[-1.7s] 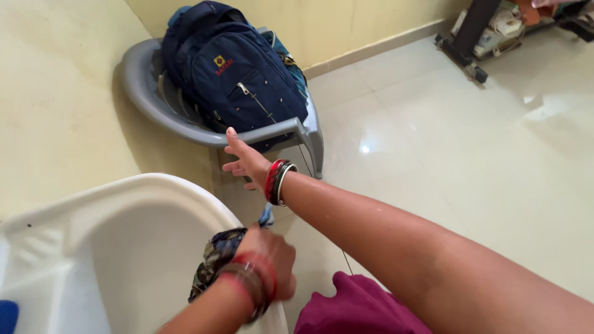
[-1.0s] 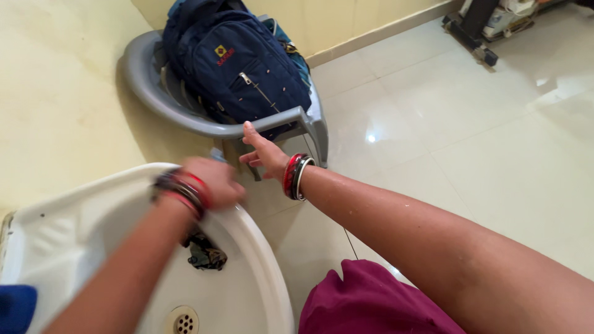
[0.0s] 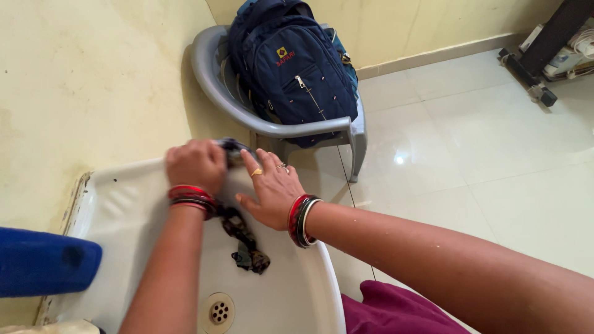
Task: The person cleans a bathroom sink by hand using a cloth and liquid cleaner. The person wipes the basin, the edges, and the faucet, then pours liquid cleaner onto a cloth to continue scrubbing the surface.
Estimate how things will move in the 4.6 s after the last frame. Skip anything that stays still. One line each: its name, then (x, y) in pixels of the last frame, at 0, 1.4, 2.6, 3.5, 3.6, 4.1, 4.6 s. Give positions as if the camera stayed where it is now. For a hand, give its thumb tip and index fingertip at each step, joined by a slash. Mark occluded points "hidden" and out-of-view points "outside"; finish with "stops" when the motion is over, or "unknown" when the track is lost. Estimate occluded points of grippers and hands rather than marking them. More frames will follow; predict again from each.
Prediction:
dark patterned cloth: (230, 199) (146, 185) (216, 286) (208, 211) (235, 191) (195, 148) (239, 145)
left hand: (213, 144)/(211, 151) (125, 182)/(95, 175) (199, 273)/(218, 276) (237, 206)/(200, 197) (262, 204)/(230, 188) (214, 155)/(187, 136) (249, 139)/(235, 134)
right hand: (239, 197)/(247, 148) (249, 202)/(238, 157) (245, 202)/(232, 159) (218, 197)/(234, 153) (220, 190)/(235, 148) (225, 175)/(241, 134) (240, 198)/(257, 131)

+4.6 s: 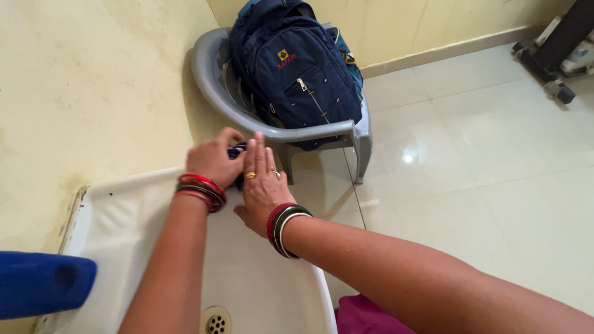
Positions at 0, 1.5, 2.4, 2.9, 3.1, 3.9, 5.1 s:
dark patterned cloth: (237, 153) (206, 181) outside (191, 266) (219, 328) (125, 284) outside
left hand: (247, 148)/(233, 141) (225, 190)/(208, 173) outside (207, 274)/(206, 261) outside/(210, 319) (154, 305)/(151, 286) outside
right hand: (237, 210)/(254, 141) (219, 189)/(244, 144) (211, 218)/(219, 172) (242, 225)/(205, 196) (235, 230)/(205, 195) (237, 232)/(205, 205) (225, 306)/(197, 270)

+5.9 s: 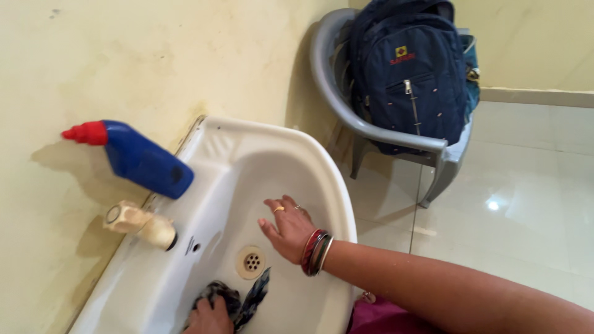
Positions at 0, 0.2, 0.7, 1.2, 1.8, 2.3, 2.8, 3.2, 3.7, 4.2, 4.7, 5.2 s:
dark patterned cloth: (227, 301) (233, 252) (260, 280) (255, 237) (302, 272) (239, 327) (289, 182) (303, 174) (294, 292) (143, 288) (133, 256) (119, 294)
left hand: (220, 305)/(219, 286) (224, 263)/(218, 244) (256, 280)/(258, 273) (267, 250)/(238, 232) (303, 248)/(306, 227) outside/(227, 317) (307, 188)/(304, 176) (305, 195)/(305, 181) (292, 306)/(281, 277) (139, 319)/(115, 300) (154, 259)/(128, 243) (142, 284)/(111, 282)
right hand: (263, 220)/(269, 201) (265, 219)/(270, 202) (267, 211)/(274, 199) (271, 203)/(277, 197) (263, 199)/(267, 178) (276, 218)/(274, 189) (292, 219)/(287, 175) (289, 226)/(282, 178) (240, 219)/(236, 187) (220, 229)/(216, 201) (204, 246)/(196, 211) (217, 240)/(187, 222)

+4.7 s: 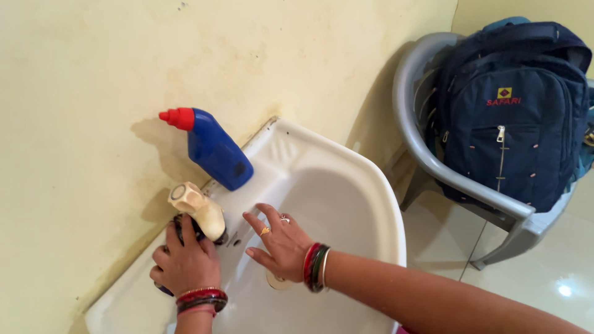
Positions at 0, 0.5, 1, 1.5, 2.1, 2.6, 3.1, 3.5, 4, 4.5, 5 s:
dark patterned cloth: (184, 234) (164, 262) (161, 250) (174, 228) (155, 247) (166, 251) (140, 330) (138, 291) (165, 265) outside (167, 264)
left hand: (200, 242)/(183, 220) (184, 259)/(160, 249) (175, 261)/(169, 246) (187, 238)/(183, 222) (174, 257)/(162, 238) (180, 268)/(174, 243) (163, 328)/(139, 331) (165, 274)/(148, 278) (184, 277)/(171, 256) outside (185, 264)/(179, 263)
right hand: (249, 251)/(249, 213) (261, 246)/(238, 219) (270, 246)/(239, 215) (270, 250)/(244, 217) (249, 249)/(246, 218) (208, 260)/(249, 229) (222, 236)/(237, 214) (221, 237)/(236, 215) (219, 236)/(234, 217) (219, 240)/(234, 223) (222, 241)/(236, 221)

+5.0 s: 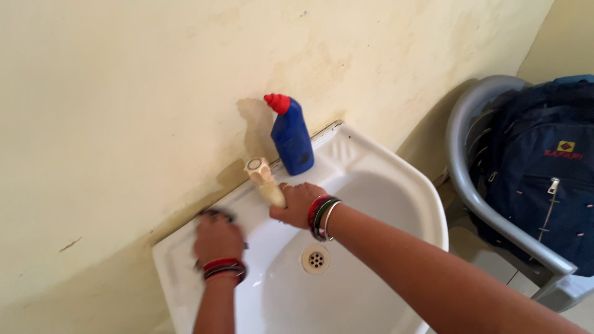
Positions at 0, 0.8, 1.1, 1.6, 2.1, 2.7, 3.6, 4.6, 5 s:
dark patterned cloth: (215, 220) (185, 269) (222, 290) (258, 275) (210, 275) outside (303, 309) (274, 246) (271, 246)
left hand: (230, 224)/(225, 222) (207, 276)/(191, 277) (226, 306)/(234, 284) (263, 290)/(268, 276) (208, 304)/(220, 272) outside (313, 323)/(304, 310) (265, 233)/(264, 223) (263, 238)/(262, 228)
right hand: (273, 210)/(285, 198) (274, 209)/(285, 201) (273, 206)/(284, 194) (269, 208)/(282, 193) (267, 208)/(280, 197) (265, 207)/(280, 199) (281, 212)/(288, 191) (296, 167)/(332, 116) (283, 171)/(298, 144)

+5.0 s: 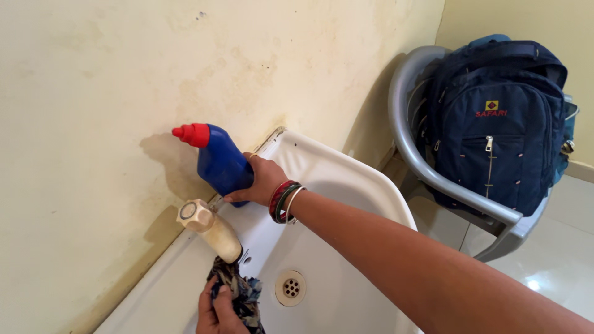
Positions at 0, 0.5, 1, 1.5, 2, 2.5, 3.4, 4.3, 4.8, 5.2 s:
dark patterned cloth: (237, 292) (263, 285) (274, 299) (280, 299) (291, 286) (269, 185) (267, 160) (289, 136) (270, 176) (260, 174)
blue cleaner bottle with red cap: (221, 163) (120, 149) (129, 261) (122, 263) (114, 278) stops
left hand: (224, 288)/(222, 274) (263, 284)/(256, 274) (266, 273)/(266, 273) (271, 277)/(271, 276) (288, 275)/(285, 261) (258, 268)/(252, 245) (240, 247)/(238, 227) (246, 246)/(238, 227) (238, 245)/(232, 225) (238, 248)/(236, 225)
right hand: (227, 203)/(238, 163) (131, 211)/(153, 166) (150, 295)/(151, 240) (172, 281)/(165, 238) (282, 188)/(281, 196) (261, 187)/(272, 160) (260, 171)/(250, 153) (292, 150)/(280, 132) (281, 204)/(264, 181) (277, 195)/(254, 181)

